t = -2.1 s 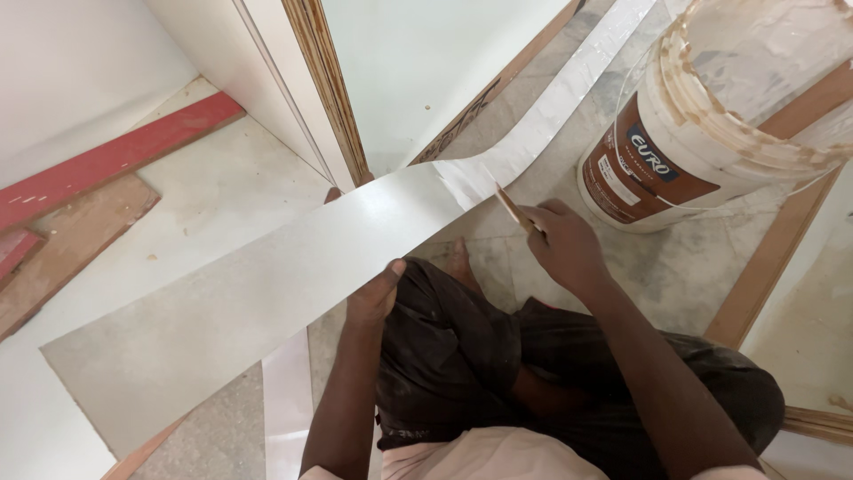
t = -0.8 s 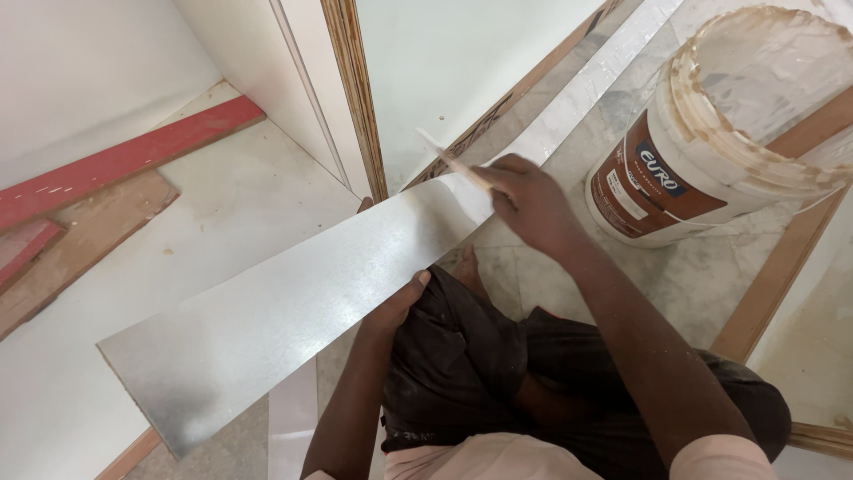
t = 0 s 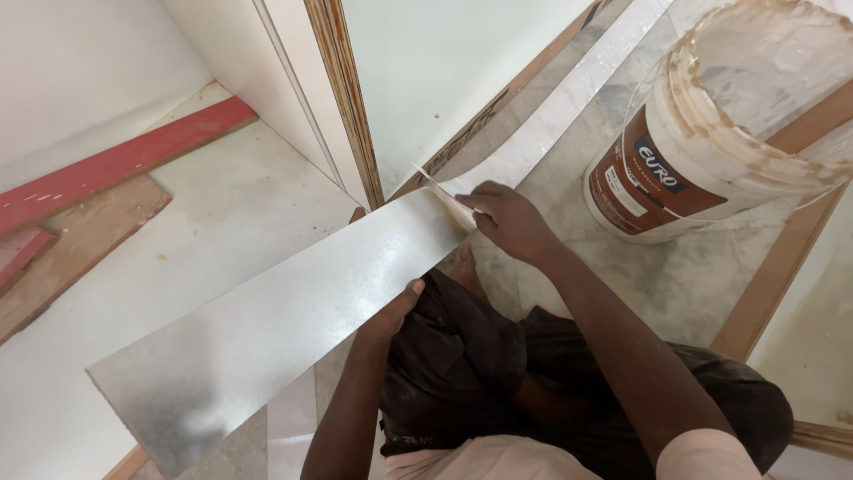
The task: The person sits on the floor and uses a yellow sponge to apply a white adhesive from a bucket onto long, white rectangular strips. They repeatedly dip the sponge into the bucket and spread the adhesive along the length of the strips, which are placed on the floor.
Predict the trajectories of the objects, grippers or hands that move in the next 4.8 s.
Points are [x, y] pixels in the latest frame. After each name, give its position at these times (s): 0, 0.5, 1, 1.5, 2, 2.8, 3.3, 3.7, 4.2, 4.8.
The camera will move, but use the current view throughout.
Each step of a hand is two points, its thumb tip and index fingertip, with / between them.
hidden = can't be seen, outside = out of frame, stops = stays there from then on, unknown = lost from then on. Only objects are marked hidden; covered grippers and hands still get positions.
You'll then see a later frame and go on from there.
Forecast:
long white laminate strip: [426, 224] [413, 221] [410, 219] [413, 218] [418, 230] [409, 233] stops
flat yellow-gold spreader: [458, 203] [471, 245] [478, 252] [515, 241] [454, 224] [723, 117] [800, 100] [703, 155] [653, 210] [610, 257]
white adhesive bucket with brown label: [717, 125] [717, 125] [717, 125] [717, 125] [717, 125] [717, 125] [713, 90] [764, 55] [835, 98] [819, 100]
left hand: [417, 286]/[403, 256] [410, 274]/[383, 239] [406, 273]/[383, 240] [408, 275]/[384, 242] [416, 283]/[382, 247] [514, 245]/[518, 243] [673, 75]/[636, 52] [638, 137]/[610, 100] [615, 196]/[595, 154] [623, 214]/[605, 179]
right hand: [481, 215]/[463, 194] [482, 273]/[472, 242] [503, 275]/[488, 251] [532, 272]/[517, 247] [482, 243]/[465, 222] [727, 120]/[711, 94] [804, 101]/[821, 80] [726, 155]/[717, 146] [649, 207]/[646, 210] [618, 237]/[618, 237]

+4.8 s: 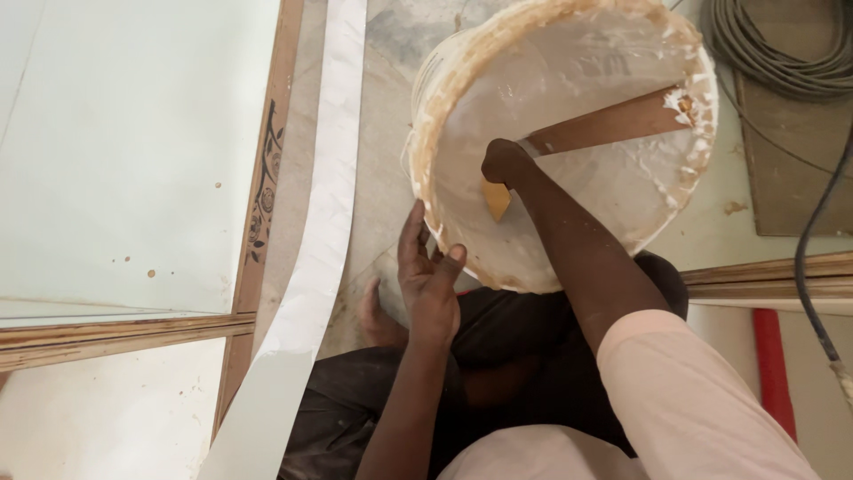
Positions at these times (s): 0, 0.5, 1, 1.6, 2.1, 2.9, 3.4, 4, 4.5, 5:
long white laminate strip: [313, 293] [313, 293] [313, 293] [313, 293] [313, 293] [313, 293] [313, 293] [313, 293] [310, 286] [274, 266]
flat yellow-gold spreader: [497, 196] [511, 172] [479, 182] [465, 166] [470, 165] [527, 33] outside outside [409, 76] [228, 468]
white adhesive bucket with brown label: [560, 144] [564, 134] [577, 135] [576, 123] [579, 127] [540, 61] [465, 70] [411, 315] stops
left hand: [460, 249]/[421, 204] [461, 247]/[424, 203] [473, 257]/[438, 213] [471, 256]/[430, 214] [470, 261]/[431, 220] [451, 99]/[408, 59] [398, 78]/[366, 67] [383, 430]/[379, 410] outside/[190, 471] outside
right hand: [492, 172]/[492, 170] [510, 161]/[509, 158] [457, 141]/[450, 137] [456, 124]/[449, 114] [470, 121]/[464, 108] [536, 24]/[525, 19] outside outside [433, 90]/[403, 56] [252, 460]/[232, 452]

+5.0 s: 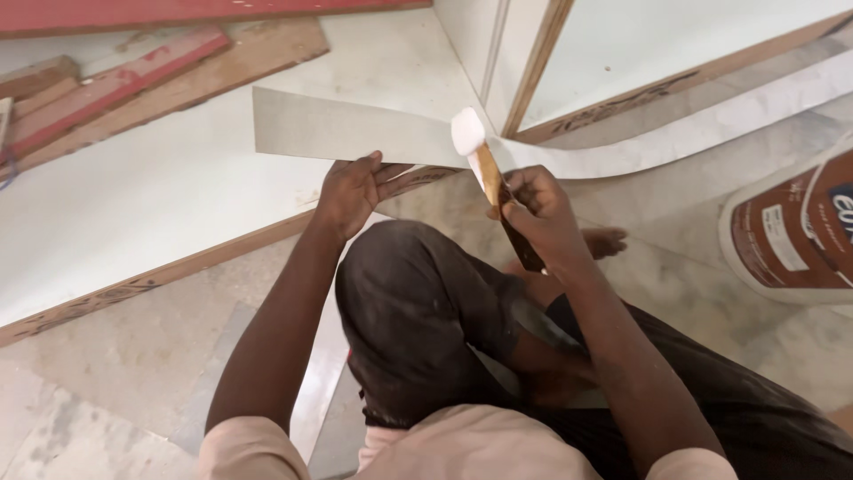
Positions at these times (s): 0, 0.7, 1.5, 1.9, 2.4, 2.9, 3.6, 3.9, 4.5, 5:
long white laminate strip: [560, 163] [556, 165] [539, 161] [542, 173] [514, 178] [529, 180] [527, 170] [522, 172] [523, 165] [532, 164]
flat yellow-gold spreader: [496, 189] [461, 179] [509, 233] [449, 240] [427, 260] [412, 251] [500, 241] [442, 224] [489, 210] [498, 207]
left hand: [378, 152]/[392, 154] [358, 167]/[394, 164] [332, 235]/[367, 205] [365, 217]/[400, 196] [313, 203]/[324, 190] [294, 219]/[352, 192] [285, 242]/[344, 195] [294, 238]/[359, 190] [290, 235]/[350, 184] [293, 234]/[352, 183]
right hand: [508, 205]/[511, 186] [477, 218]/[466, 194] [517, 238]/[512, 217] [461, 238]/[458, 227] [438, 255]/[434, 243] [418, 240]/[421, 235] [502, 244]/[506, 219] [457, 254]/[450, 223] [488, 234]/[490, 204] [506, 233]/[501, 205]

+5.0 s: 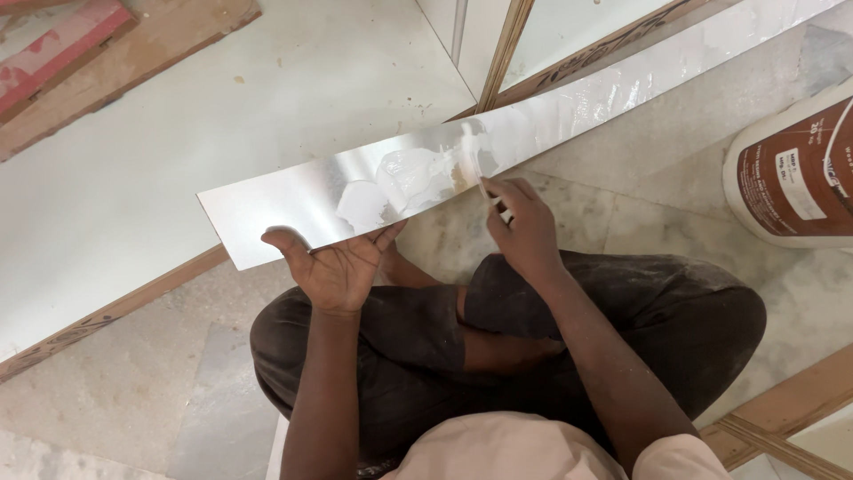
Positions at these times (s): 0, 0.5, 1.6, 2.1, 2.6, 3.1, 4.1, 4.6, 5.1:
long white laminate strip: [520, 131] [527, 138] [550, 151] [552, 143] [543, 147] [519, 152] [536, 150] stops
flat yellow-gold spreader: [485, 184] [497, 203] [466, 180] [527, 193] [465, 187] [455, 238] [447, 182] [532, 194] [541, 210]
left hand: [265, 238]/[325, 174] [266, 234]/[324, 171] [279, 241]/[346, 181] [275, 246]/[337, 183] [278, 246]/[339, 182] [272, 247]/[337, 180] [287, 254]/[360, 180] [280, 254]/[351, 178] [281, 248]/[343, 176]
right hand: [496, 211]/[488, 181] [510, 243]/[505, 214] [493, 212]/[468, 185] [529, 197]/[525, 167] [488, 213]/[475, 180] [484, 271]/[472, 244] [465, 210]/[448, 177] [531, 197]/[529, 165] [538, 228]/[533, 195]

